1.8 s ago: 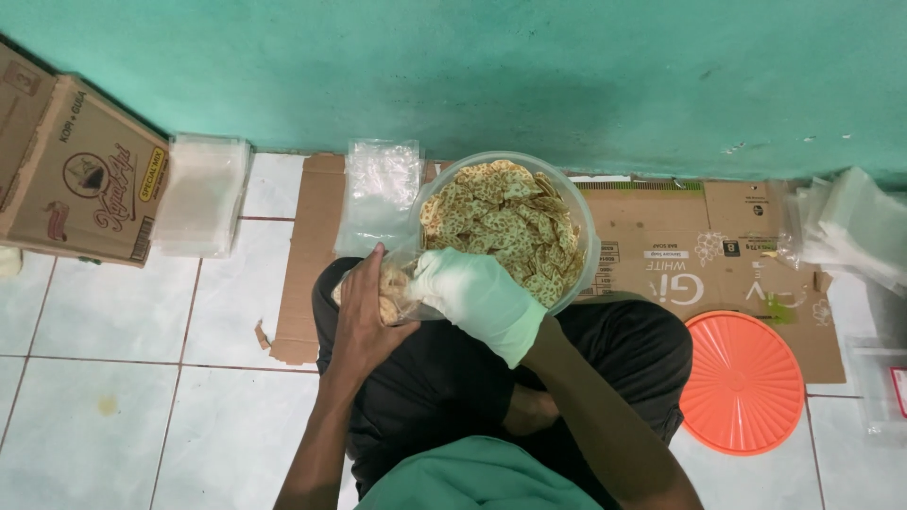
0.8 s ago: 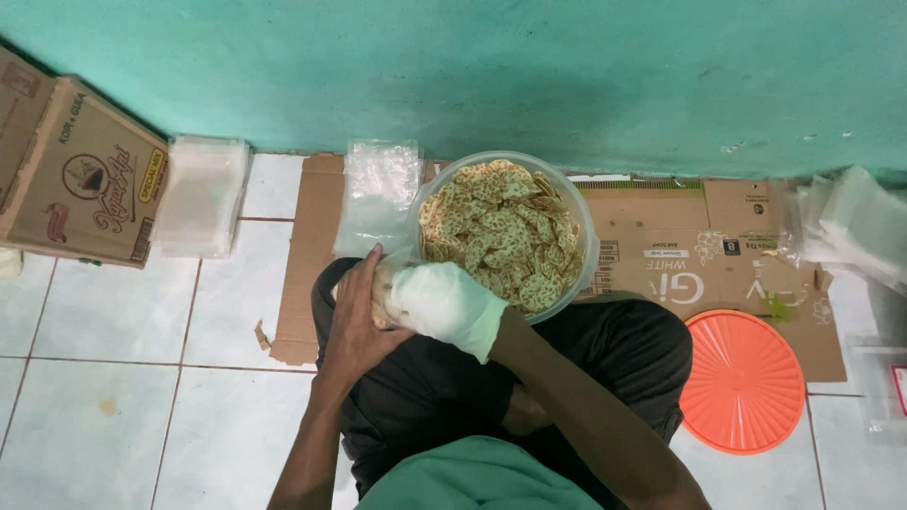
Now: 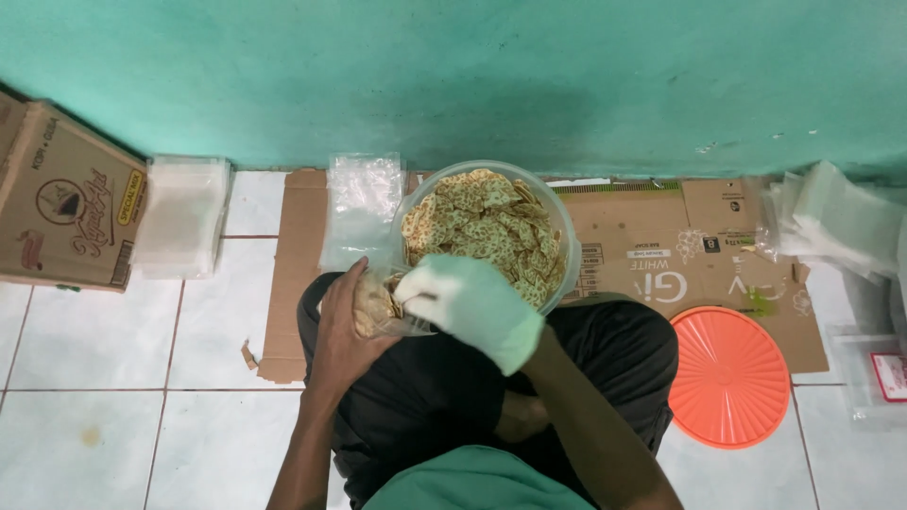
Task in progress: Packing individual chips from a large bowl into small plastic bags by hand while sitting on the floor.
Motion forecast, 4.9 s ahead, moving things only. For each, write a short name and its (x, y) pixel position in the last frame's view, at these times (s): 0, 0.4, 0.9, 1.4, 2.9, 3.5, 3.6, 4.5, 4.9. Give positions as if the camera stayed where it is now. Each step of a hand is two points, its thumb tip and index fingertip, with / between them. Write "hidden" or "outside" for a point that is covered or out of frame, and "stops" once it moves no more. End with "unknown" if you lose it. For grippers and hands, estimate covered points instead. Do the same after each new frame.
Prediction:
round speckled chip: hidden hidden hidden hidden (516, 233) (417, 293) (413, 296) (401, 300) hidden
left hand: (410, 328)/(364, 257) (409, 329)/(370, 262) (411, 327)/(371, 263) (410, 327)/(370, 262) (412, 326)/(369, 263) (411, 328)/(371, 266) (409, 327)/(369, 265) (417, 345)/(370, 269) (421, 348)/(377, 271)
right hand: (393, 310)/(402, 303) (537, 267)/(527, 227) (528, 278)/(515, 244) (516, 285)/(523, 255) (511, 232)/(515, 224) (435, 275)/(421, 255) (428, 283)/(416, 261) (449, 295)/(449, 273) (434, 319)/(456, 282)

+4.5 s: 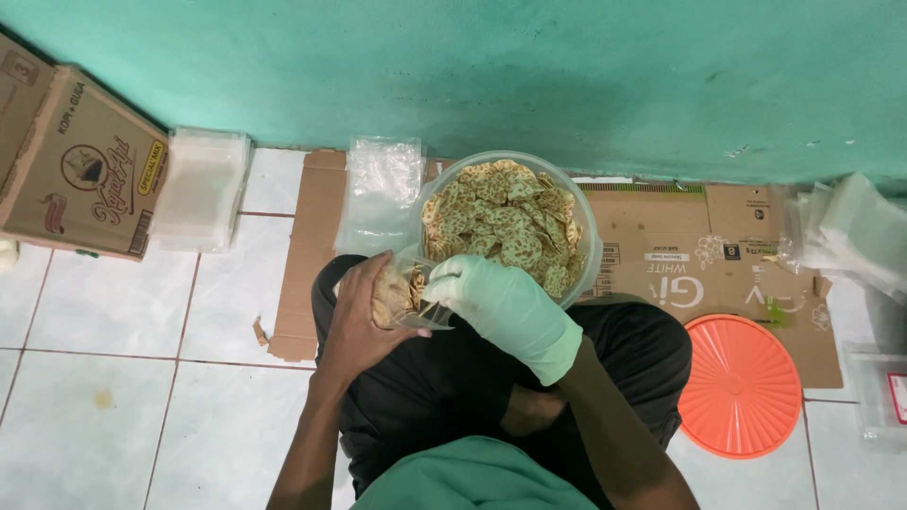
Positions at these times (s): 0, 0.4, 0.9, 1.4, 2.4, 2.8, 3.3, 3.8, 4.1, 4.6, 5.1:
small clear plastic bag of chips: (400, 295) (397, 294) (396, 296) (400, 290) (400, 288) (402, 285) (404, 265) (401, 268) stops
round speckled chip: hidden hidden hidden hidden hidden (494, 218) (444, 243) (422, 257) (421, 257) (416, 262) hidden
left hand: (433, 334)/(390, 254) (437, 337)/(397, 256) (436, 341)/(399, 262) (425, 334)/(381, 254) (424, 326)/(381, 249) (426, 323)/(384, 248) (432, 305)/(389, 231) (412, 298)/(389, 225) (417, 293)/(391, 228) (431, 301)/(380, 233) (421, 300)/(381, 236)
right hand: (468, 286)/(468, 264) (447, 308)/(471, 273) (428, 305)/(437, 279) (525, 246)/(527, 223) (470, 224)/(460, 210) (496, 219)/(495, 192) (460, 245)/(452, 228) (428, 248)/(432, 233) (434, 249)/(430, 236) (424, 253)/(422, 242) (391, 281)/(398, 258)

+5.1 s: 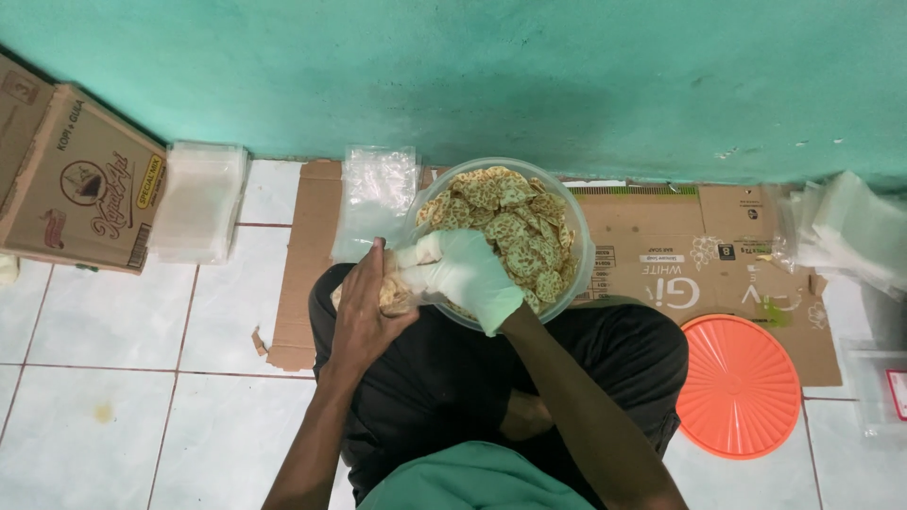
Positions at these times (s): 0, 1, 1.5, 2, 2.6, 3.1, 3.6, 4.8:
round speckled chip: hidden hidden hidden hidden hidden (515, 242) (506, 230) (406, 278)
right hand: (387, 288)/(394, 265) (537, 256)/(539, 241) (550, 287)/(567, 273) (540, 308)/(551, 286) (546, 245)/(559, 244) (522, 248)/(520, 237) (514, 233)/(511, 215) (408, 268)/(421, 256)

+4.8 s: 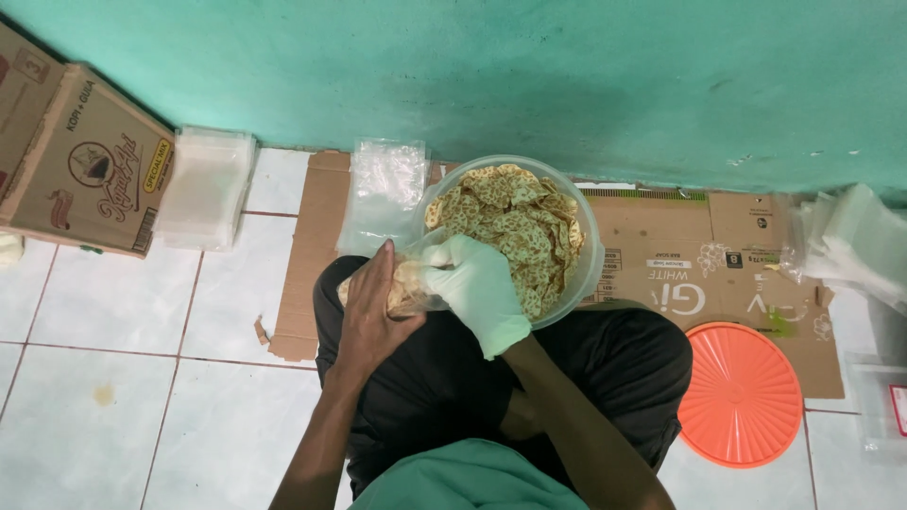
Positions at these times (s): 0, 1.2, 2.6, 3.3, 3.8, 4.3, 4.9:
small clear plastic bag of chips: (404, 282) (400, 286) (406, 283) (413, 289) (408, 295) (399, 296) (401, 300)
round speckled chip: hidden hidden hidden (488, 256) (434, 279) (409, 295) (418, 290)
left hand: (426, 306)/(391, 246) (427, 308)/(390, 273) (416, 313)/(380, 250) (433, 319)/(395, 256) (427, 324)/(400, 264) (427, 325)/(397, 260) (430, 328)/(401, 266)
right hand: (416, 263)/(429, 252) (401, 278)/(408, 264) (481, 240)/(492, 224) (496, 253)/(495, 223) (447, 279)/(450, 267) (425, 296)/(437, 285) (428, 293)/(438, 284)

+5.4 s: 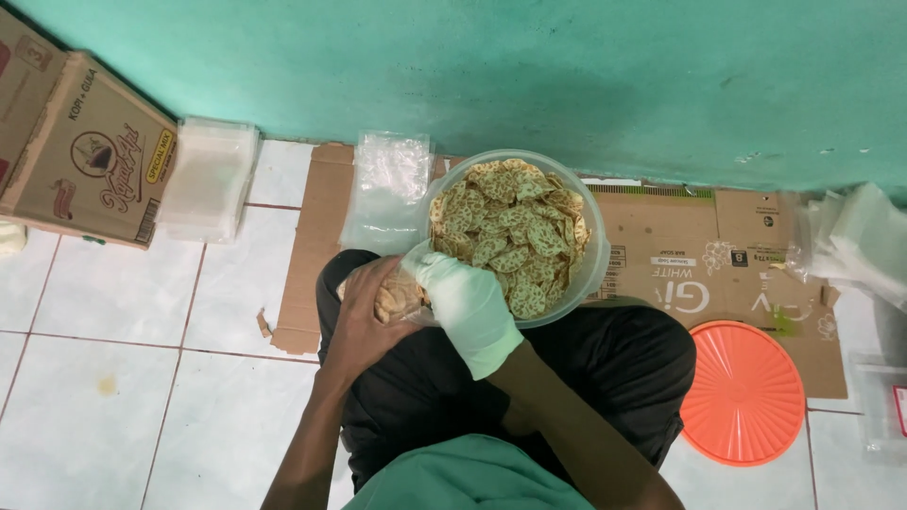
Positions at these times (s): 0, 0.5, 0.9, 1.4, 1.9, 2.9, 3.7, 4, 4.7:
small clear plastic bag of chips: (400, 293) (398, 293) (401, 293) (413, 286) (416, 286) (418, 280) (411, 282) stops
round speckled chip: hidden hidden hidden hidden hidden hidden (526, 251) (455, 277) (414, 299)
left hand: (430, 319)/(399, 260) (430, 320)/(400, 256) (427, 320)/(394, 254) (431, 315)/(403, 248) (431, 315)/(400, 249) (445, 321)/(408, 242) (425, 318)/(401, 238) (425, 321)/(406, 238) (438, 305)/(395, 245)
right hand: (399, 295)/(413, 270) (395, 315)/(411, 274) (420, 288)/(411, 276) (568, 248)/(554, 208) (561, 253)/(564, 221) (559, 238)/(561, 220) (531, 255)/(536, 231) (473, 276)/(467, 254) (430, 292)/(429, 282)

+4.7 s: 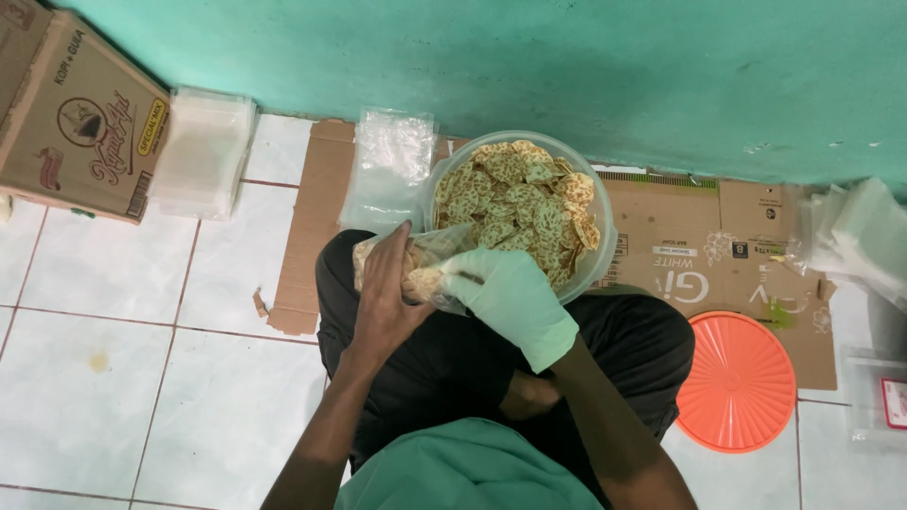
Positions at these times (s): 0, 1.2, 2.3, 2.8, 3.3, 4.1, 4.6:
right hand: (441, 275)/(439, 265) (436, 255)/(429, 243) (441, 268)/(434, 254) (423, 288)/(419, 276) (413, 286)/(412, 270) (433, 268)/(426, 251) (519, 261)/(526, 251)

